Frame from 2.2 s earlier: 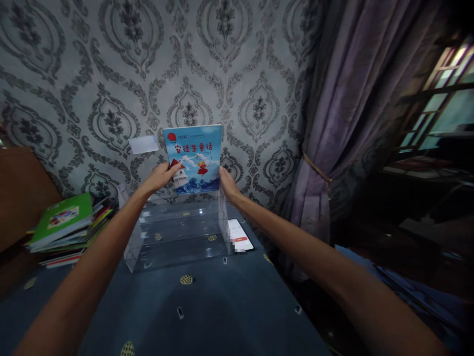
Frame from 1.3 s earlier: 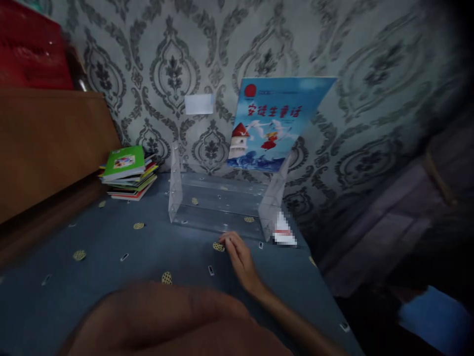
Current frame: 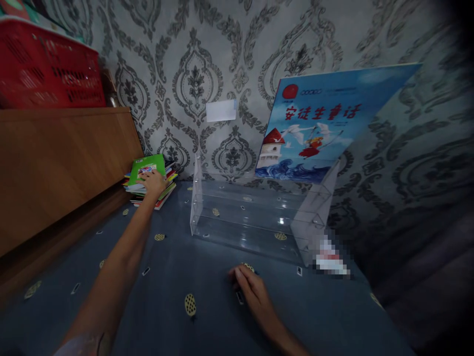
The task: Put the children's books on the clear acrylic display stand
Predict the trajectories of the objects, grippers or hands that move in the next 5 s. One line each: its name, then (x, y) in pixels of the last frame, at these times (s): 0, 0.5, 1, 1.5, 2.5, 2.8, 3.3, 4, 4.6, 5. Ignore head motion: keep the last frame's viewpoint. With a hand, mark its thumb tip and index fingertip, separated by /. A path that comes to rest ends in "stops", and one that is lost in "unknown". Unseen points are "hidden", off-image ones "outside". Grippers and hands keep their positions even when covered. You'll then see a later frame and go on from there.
green Journey to the West book: (147, 171) (147, 166) (146, 175) (145, 177) (144, 228) (143, 233) (148, 245) (174, 283) (199, 292) (221, 306)
left hand: (168, 179)/(153, 172) (152, 162)/(146, 170) (161, 183)/(154, 177) (145, 190)/(148, 178) (153, 245)/(153, 232) (141, 213)/(139, 209) (144, 222)/(139, 222) (159, 252)/(148, 254) (179, 274)/(171, 253) (197, 288)/(188, 264)
right hand: (236, 268)/(228, 282) (236, 268)/(229, 283) (236, 269)/(228, 284) (236, 269)/(229, 284) (234, 271)/(226, 284) (234, 271)/(226, 284) (233, 271)/(227, 285) (239, 270)/(230, 277) (271, 270)/(260, 275) (313, 275)/(296, 279)

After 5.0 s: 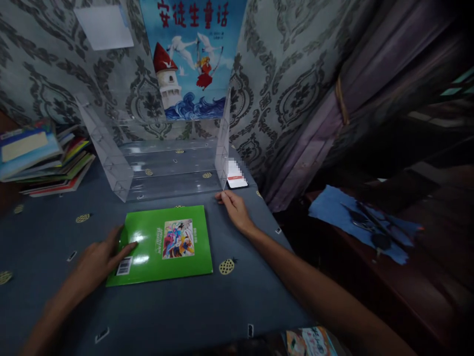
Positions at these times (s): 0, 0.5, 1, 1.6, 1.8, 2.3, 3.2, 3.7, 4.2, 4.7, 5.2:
green Journey to the West book: (163, 243) (205, 244) (209, 246) (207, 255) (207, 250) stops
left hand: (134, 242)/(126, 228) (169, 244)/(165, 225) (179, 224)/(182, 214) (173, 229)/(179, 217) (179, 232)/(185, 221) (160, 230)/(169, 218) (161, 230)/(165, 216) (163, 231)/(166, 216) (168, 237)/(170, 220) (211, 230)/(212, 215) (231, 218)/(236, 208)
right hand: (221, 191)/(214, 199) (221, 199)/(219, 205) (198, 231)/(190, 226) (198, 234)/(190, 227) (198, 233)/(190, 226) (198, 235)/(189, 226) (169, 246)/(159, 235) (199, 233)/(190, 218) (233, 204)/(222, 199) (245, 191)/(227, 193) (247, 188)/(227, 192)

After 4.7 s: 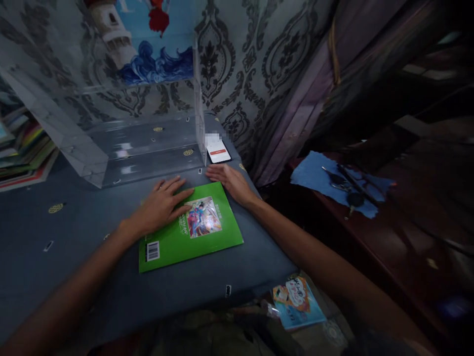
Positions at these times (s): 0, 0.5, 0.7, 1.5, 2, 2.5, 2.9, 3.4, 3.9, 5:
green Journey to the West book: (189, 224) (189, 224) (189, 224) (189, 224) (189, 224) (189, 224) (188, 223) (189, 216) (189, 208) (150, 190)
left hand: (191, 206)/(193, 192) (211, 192)/(217, 183) (213, 196)/(221, 188) (215, 239)/(228, 231) (158, 192)/(163, 184) (157, 194)/(163, 187) (156, 195)/(160, 196) (157, 195)/(161, 196) (143, 246)/(153, 213) (109, 230)/(110, 221)
right hand: (222, 162)/(207, 167) (224, 160)/(207, 167) (223, 160)/(208, 167) (219, 170)/(206, 172) (149, 240)/(147, 230) (146, 292)/(139, 280) (155, 266)/(145, 250) (153, 255)/(146, 245) (150, 239)/(148, 232) (200, 179)/(200, 171)

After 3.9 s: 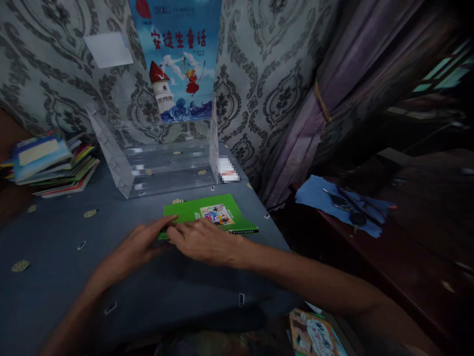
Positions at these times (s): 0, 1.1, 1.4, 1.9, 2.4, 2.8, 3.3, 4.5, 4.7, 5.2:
green Journey to the West book: (206, 218) (175, 200) (180, 199) (184, 220) (186, 235) (187, 236) stops
left hand: (167, 247)/(176, 219) (148, 226)/(144, 221) (150, 228)/(148, 225) (154, 240)/(152, 229) (154, 230)/(153, 235) (163, 212)/(166, 205) (178, 206)/(183, 199) (179, 205)/(183, 198) (179, 205)/(183, 199) (180, 206)/(190, 197)
right hand: (174, 240)/(171, 235) (217, 192)/(216, 187) (214, 179)/(209, 177) (203, 179)/(208, 188) (193, 198)/(205, 203) (203, 198)/(203, 198) (209, 200)/(204, 198) (217, 235)/(224, 249) (214, 242)/(229, 264) (211, 256)/(221, 267)

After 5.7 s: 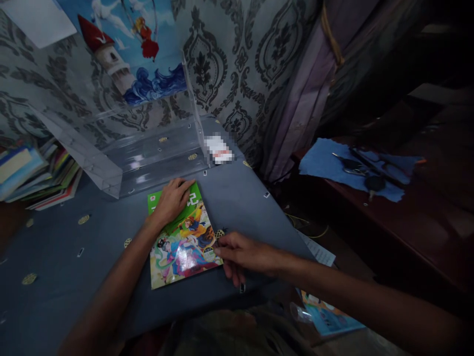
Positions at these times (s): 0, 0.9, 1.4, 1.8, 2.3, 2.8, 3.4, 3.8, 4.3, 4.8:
green Journey to the West book: (181, 233) (180, 225) (182, 223) (180, 219) (179, 221) (176, 225) (143, 230) (148, 228) stops
left hand: (188, 190)/(194, 181) (187, 187)/(192, 176) (194, 196)/(195, 184) (207, 233)/(210, 217) (208, 260)/(218, 245) (167, 244)/(168, 224) (188, 217)/(182, 211) (186, 212)/(182, 207) stops
right hand: (207, 249)/(217, 257) (212, 211)/(213, 217) (198, 188)/(187, 183) (198, 188)/(187, 185) (194, 198)/(187, 192) (186, 228)/(179, 206) (195, 188)/(188, 184) (196, 183)/(188, 180) (198, 181)/(192, 181) (195, 190)/(184, 188)

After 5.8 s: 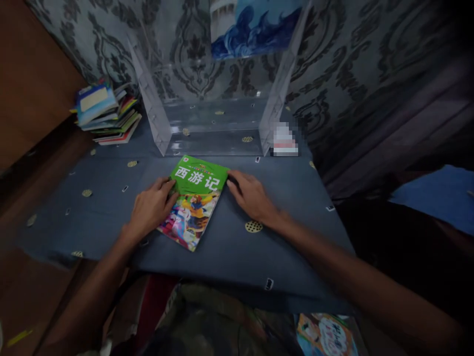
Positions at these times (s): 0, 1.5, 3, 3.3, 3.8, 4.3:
green Journey to the West book: (192, 201) (195, 199) (193, 206) (193, 207) (202, 194) (240, 210)
left hand: (175, 193)/(175, 183) (209, 243)/(216, 231) (221, 176)/(229, 167) (197, 178)/(202, 168) (185, 177)/(190, 171) (220, 176)/(224, 166)
right hand: (227, 183)/(222, 176) (206, 219)/(201, 199) (214, 254)/(204, 203) (214, 256)/(204, 204) (210, 217)/(206, 201) (252, 211)/(251, 189)

